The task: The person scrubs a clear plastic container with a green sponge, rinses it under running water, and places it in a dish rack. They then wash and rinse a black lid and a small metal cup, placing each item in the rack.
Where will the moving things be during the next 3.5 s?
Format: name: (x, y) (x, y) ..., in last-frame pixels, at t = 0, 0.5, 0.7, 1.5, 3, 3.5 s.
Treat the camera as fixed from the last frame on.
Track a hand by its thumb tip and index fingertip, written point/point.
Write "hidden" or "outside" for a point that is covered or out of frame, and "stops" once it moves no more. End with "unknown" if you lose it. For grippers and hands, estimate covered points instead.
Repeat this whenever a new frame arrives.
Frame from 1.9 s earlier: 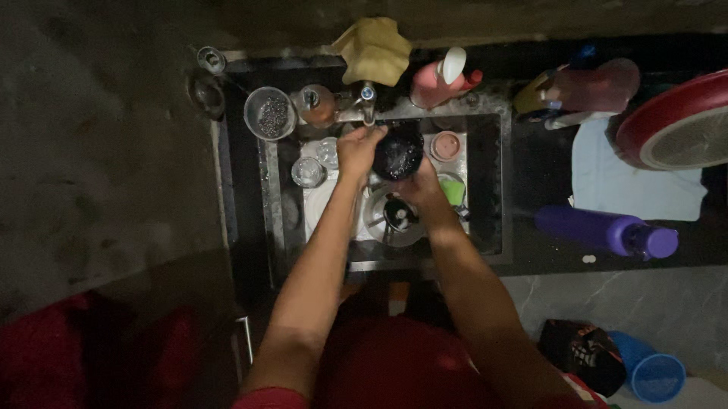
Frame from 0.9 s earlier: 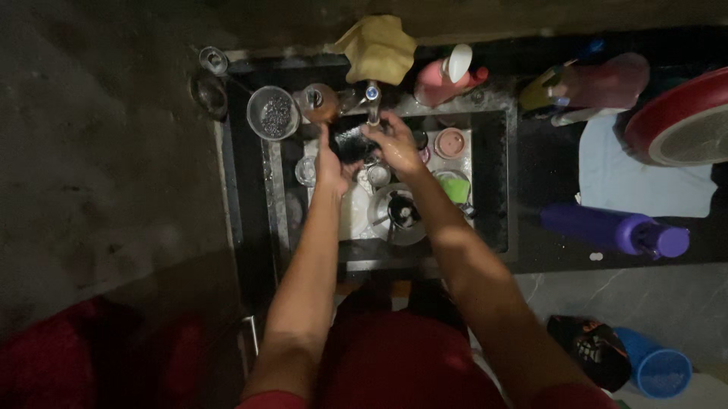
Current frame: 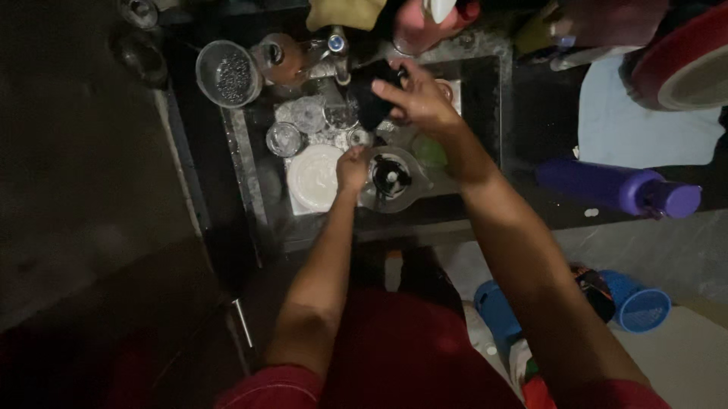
black pitcher with handle: (377, 93) (426, 95) (457, 106) (481, 94) (445, 108) (469, 123)
green sponge: (429, 150) (429, 150) (435, 150) (457, 150) (382, 175) (382, 175)
clear jug with black handle: (431, 157) (431, 157) hidden hidden (375, 128) (354, 115)
left hand: (372, 136)/(375, 136) (450, 165)/(448, 150) (466, 151)/(462, 137) (455, 154)/(446, 140) (369, 98)/(353, 96) (352, 70)/(332, 51)
right hand: (380, 84)/(389, 63) (425, 106)/(442, 66) (457, 117)/(471, 86) (484, 97)/(492, 84) (484, 86)/(452, 78) (503, 103)/(476, 91)

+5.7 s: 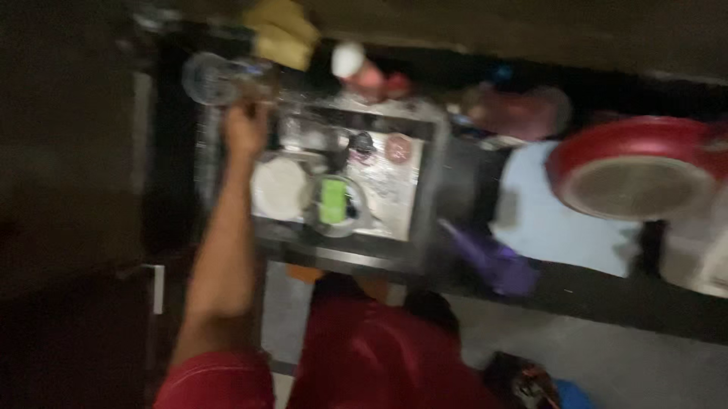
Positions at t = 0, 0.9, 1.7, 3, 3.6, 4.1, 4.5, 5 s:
clear jug with black handle: (256, 89) (307, 132) (298, 127) (312, 143) (286, 141) (300, 134) stops
left hand: (264, 105)/(257, 100) (293, 134)/(300, 146) (292, 123)/(274, 118) (303, 130)/(304, 123) (261, 124)/(311, 143) (312, 136)/(277, 134) (270, 112)/(280, 130) (282, 125)/(290, 125)
right hand: (607, 190)/(638, 156) (293, 166)/(292, 154) (300, 160)/(299, 149) (299, 114)/(307, 99) (263, 104)/(265, 98) (306, 106)/(311, 112) (309, 111)/(306, 115) (315, 141)/(321, 157)

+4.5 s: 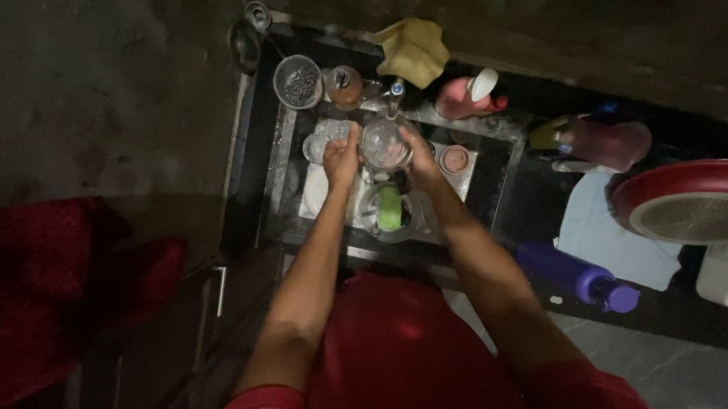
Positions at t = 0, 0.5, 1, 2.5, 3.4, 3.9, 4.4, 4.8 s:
left hand: (355, 120)/(351, 136) (362, 134)/(360, 132) (360, 136)/(363, 140) (363, 125)/(372, 119) (375, 125)/(392, 126) (354, 136)/(391, 137) (354, 121)/(384, 132) (358, 125)/(388, 132)
right hand: (400, 124)/(388, 126) (401, 153)/(403, 169) (421, 148)/(435, 154) (405, 143)/(424, 144) (410, 157)/(425, 149) (387, 159)/(390, 143) (358, 166)/(357, 166) (356, 162)/(353, 154)

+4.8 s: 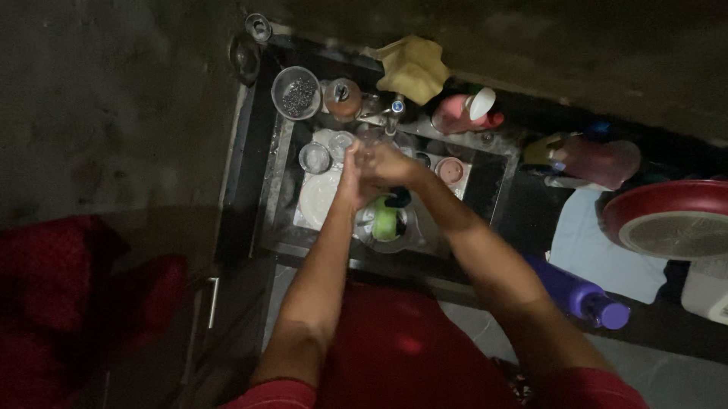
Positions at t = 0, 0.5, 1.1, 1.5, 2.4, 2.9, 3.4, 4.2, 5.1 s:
clear jug with black handle: (377, 156) (385, 155) (375, 152) (347, 147) (379, 150) (395, 157) (364, 160) (364, 168) (368, 154)
left hand: (354, 137)/(384, 144) (353, 139)/(386, 147) (349, 133)/(379, 146) (320, 147)/(336, 135) (370, 159)/(353, 121) (372, 129)/(377, 130) (348, 149)/(349, 137) (345, 155)/(360, 152) (354, 136)/(363, 136)
right hand: (352, 174)/(349, 166) (358, 190)/(361, 181) (361, 177)/(354, 175) (379, 137)/(380, 138) (377, 143)/(371, 132) (412, 155)/(421, 140) (363, 124)/(356, 118) (372, 163)/(366, 155) (358, 163)/(350, 163)

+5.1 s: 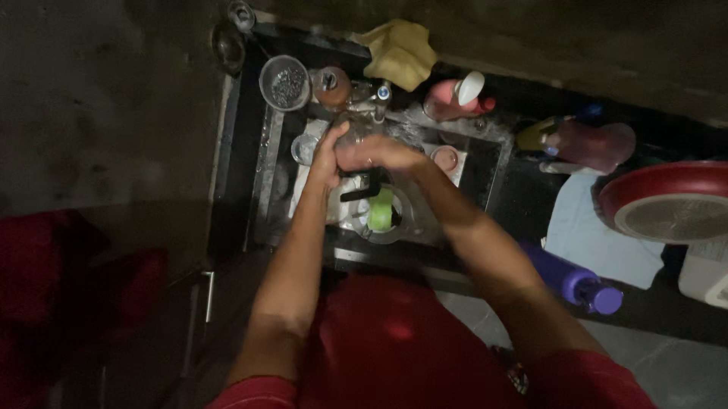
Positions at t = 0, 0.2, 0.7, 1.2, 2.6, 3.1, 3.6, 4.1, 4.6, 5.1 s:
clear jug with black handle: (358, 143) (363, 142) (352, 150) (334, 135) (415, 147) (390, 139) (363, 153) (376, 153) (370, 146) (356, 139)
left hand: (344, 125)/(354, 124) (347, 123)/(359, 129) (343, 134)/(336, 118) (344, 131)/(313, 110) (398, 107)/(418, 113) (377, 105)/(388, 113) (334, 126)/(363, 142) (355, 129)/(384, 138) (349, 123)/(365, 131) (354, 126)/(343, 104)
right hand: (348, 152)/(341, 152) (350, 172)/(346, 157) (356, 147)/(348, 153) (366, 109)/(343, 126) (416, 186)/(423, 177) (375, 182)/(390, 171) (391, 145)/(395, 154) (382, 160)/(391, 140) (348, 179)/(360, 171) (376, 128)/(368, 136)

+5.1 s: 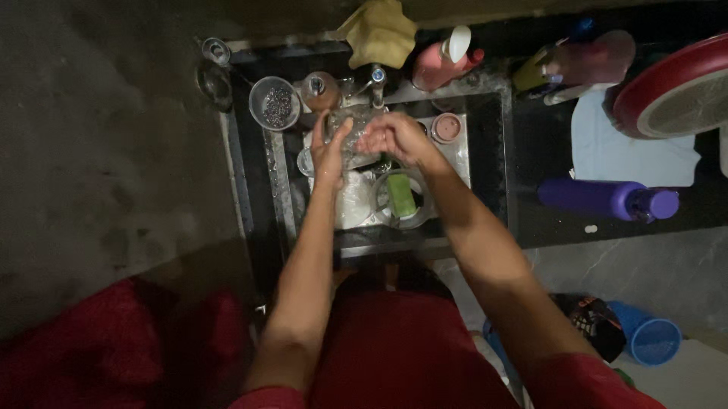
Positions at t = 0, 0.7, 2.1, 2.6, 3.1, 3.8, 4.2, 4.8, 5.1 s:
clear jug with black handle: (354, 135) (345, 140) (459, 130) (464, 134) outside outside hidden hidden hidden
left hand: (348, 123)/(329, 107) (304, 122)/(340, 129) (368, 169)/(375, 173) (410, 121)/(419, 113) (511, 75)/(526, 80) (680, 63)/(674, 76) (412, 154)/(414, 154) (403, 191)/(384, 184) (405, 202)/(395, 192)
right hand: (369, 118)/(364, 128) (376, 122)/(373, 130) (400, 185)/(403, 182) (454, 196)/(458, 181) outside outside unknown

